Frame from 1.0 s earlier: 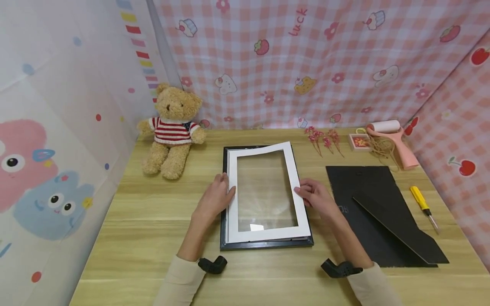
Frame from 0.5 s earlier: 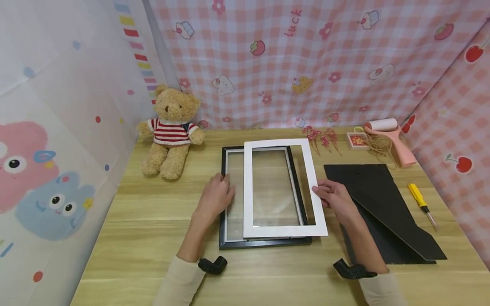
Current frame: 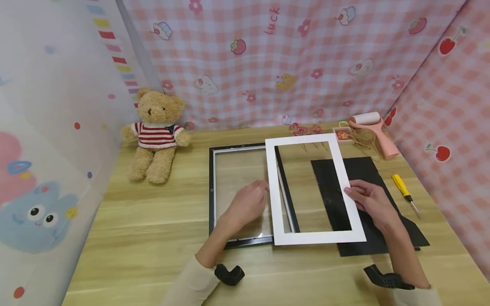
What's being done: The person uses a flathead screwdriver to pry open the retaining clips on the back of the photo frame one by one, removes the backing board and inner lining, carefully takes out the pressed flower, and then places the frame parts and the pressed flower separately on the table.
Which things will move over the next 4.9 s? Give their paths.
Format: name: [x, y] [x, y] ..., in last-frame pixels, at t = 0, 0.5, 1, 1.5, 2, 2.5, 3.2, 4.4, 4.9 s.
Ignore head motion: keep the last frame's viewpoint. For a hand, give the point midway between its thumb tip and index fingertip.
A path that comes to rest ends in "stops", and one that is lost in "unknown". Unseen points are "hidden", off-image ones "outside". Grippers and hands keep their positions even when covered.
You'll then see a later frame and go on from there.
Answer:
white rectangular mat board: [312, 188] [347, 200] [343, 203] stops
black photo frame: [254, 194] [254, 194] [254, 194] [254, 194] [252, 194] [249, 195] [248, 194] [242, 194] [242, 194]
clear glass pane: [253, 192] [253, 192] [253, 192] [253, 192] [251, 193] [248, 194] [247, 194] [242, 193] [241, 193]
left hand: [264, 188] [296, 201] [295, 205] [262, 179] [213, 184] [210, 182] [210, 181] [212, 183] [211, 185]
right hand: [336, 186] [371, 195] [366, 199] [345, 189] [285, 187] [281, 186] [281, 187] [275, 186] [273, 186]

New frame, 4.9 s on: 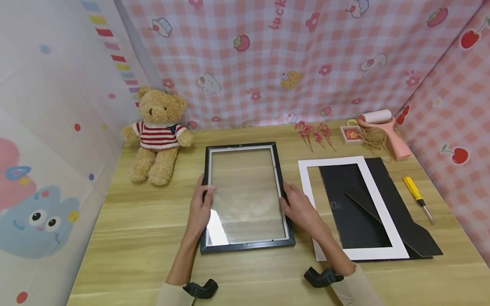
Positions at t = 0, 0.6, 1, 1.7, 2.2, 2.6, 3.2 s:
clear glass pane: [245, 195] [243, 189] [249, 183] [331, 198] [348, 206] stops
left hand: [214, 187] [207, 184] [213, 175] [281, 176] [305, 194] [311, 199] [312, 196]
right hand: [278, 188] [273, 191] [283, 182] [359, 193] [379, 205] [375, 208] [383, 204]

